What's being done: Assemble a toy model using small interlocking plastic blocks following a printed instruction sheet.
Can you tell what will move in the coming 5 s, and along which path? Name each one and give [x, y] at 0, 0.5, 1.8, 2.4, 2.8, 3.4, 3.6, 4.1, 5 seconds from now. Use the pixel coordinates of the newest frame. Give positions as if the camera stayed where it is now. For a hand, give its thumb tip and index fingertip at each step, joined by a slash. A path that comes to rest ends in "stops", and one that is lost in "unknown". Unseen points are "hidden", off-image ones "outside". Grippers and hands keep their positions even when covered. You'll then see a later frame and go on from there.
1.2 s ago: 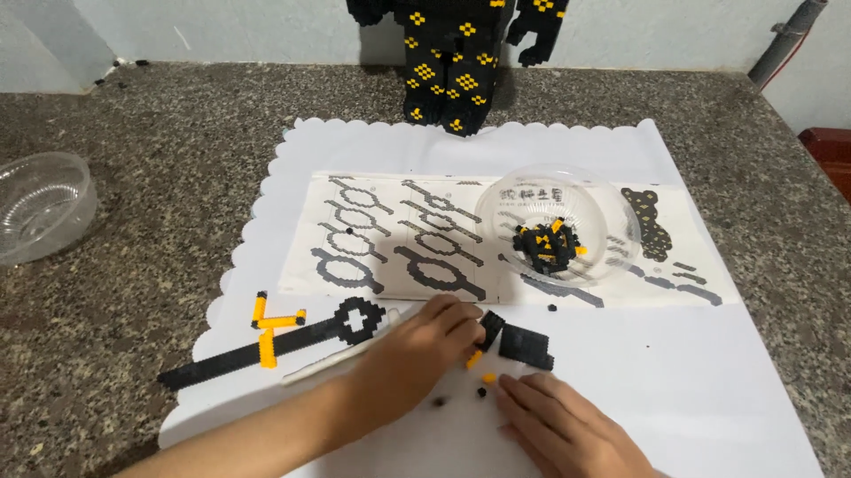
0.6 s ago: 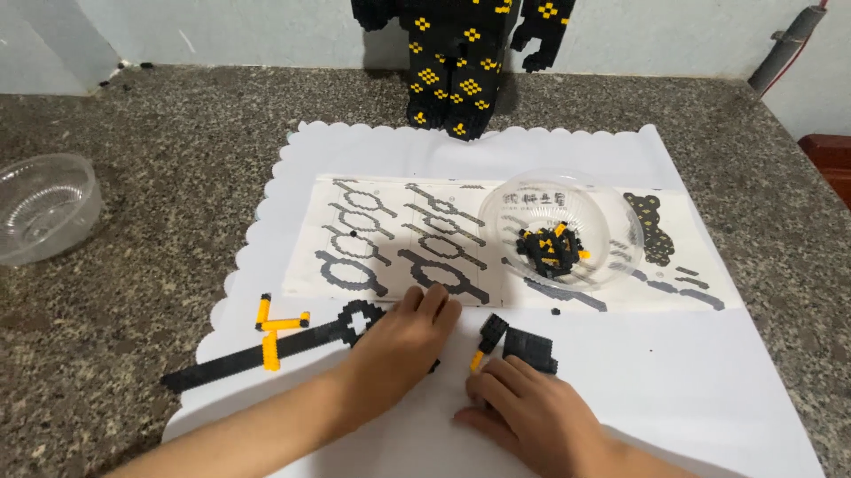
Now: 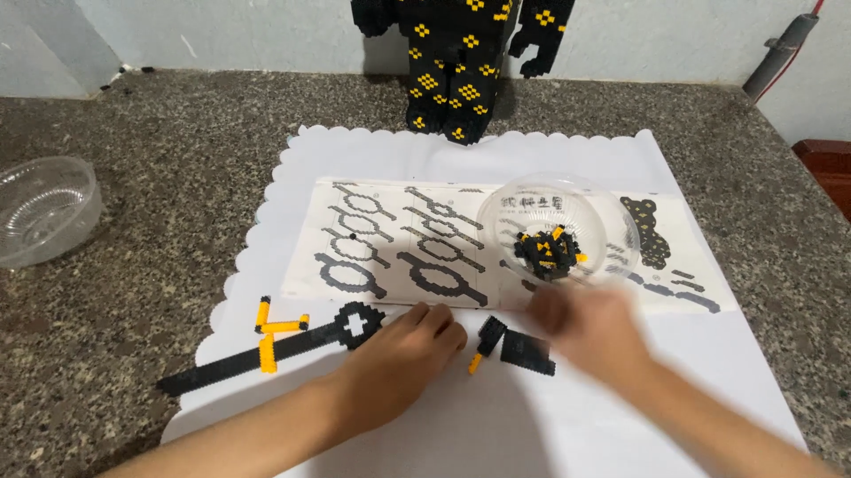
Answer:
tiny black block: [444, 363] [453, 364] [453, 364] [386, 361] hidden hidden hidden hidden hidden
bunch of small black and yellow blocks: hidden hidden hidden hidden hidden [414, 308] [489, 231] hidden hidden
black block piece with yellow handle: [487, 341] [487, 341] [476, 349] [490, 332] [476, 349] [481, 348] [487, 340] [501, 321] [507, 330]
left hand: [410, 349]/[447, 350] [478, 386]/[451, 321] [396, 345]/[399, 339] [332, 258]/[326, 311] [393, 366]/[379, 358] [426, 301]/[430, 304] [482, 221]/[487, 217] [498, 162]/[495, 175] [499, 368]/[492, 346]
right hand: [540, 310]/[546, 310] [559, 252]/[549, 257] [473, 332]/[455, 318] [411, 385]/[388, 383] [459, 341]/[436, 334] [480, 332]/[466, 332] [475, 347]/[457, 345] [463, 378]/[439, 357] [534, 377]/[521, 361]

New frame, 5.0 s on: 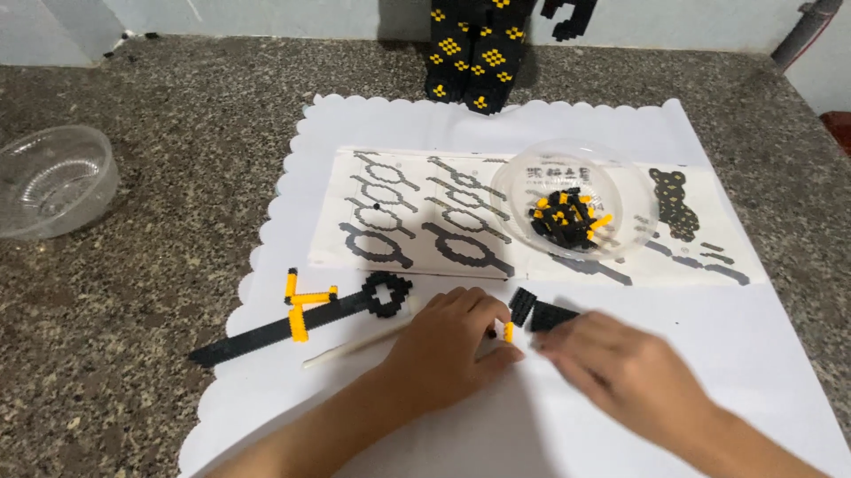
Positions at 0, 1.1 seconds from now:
left hand: [510, 351]/[503, 329] [514, 330]/[517, 300]
right hand: [550, 360]/[535, 344] [557, 300]/[557, 284]

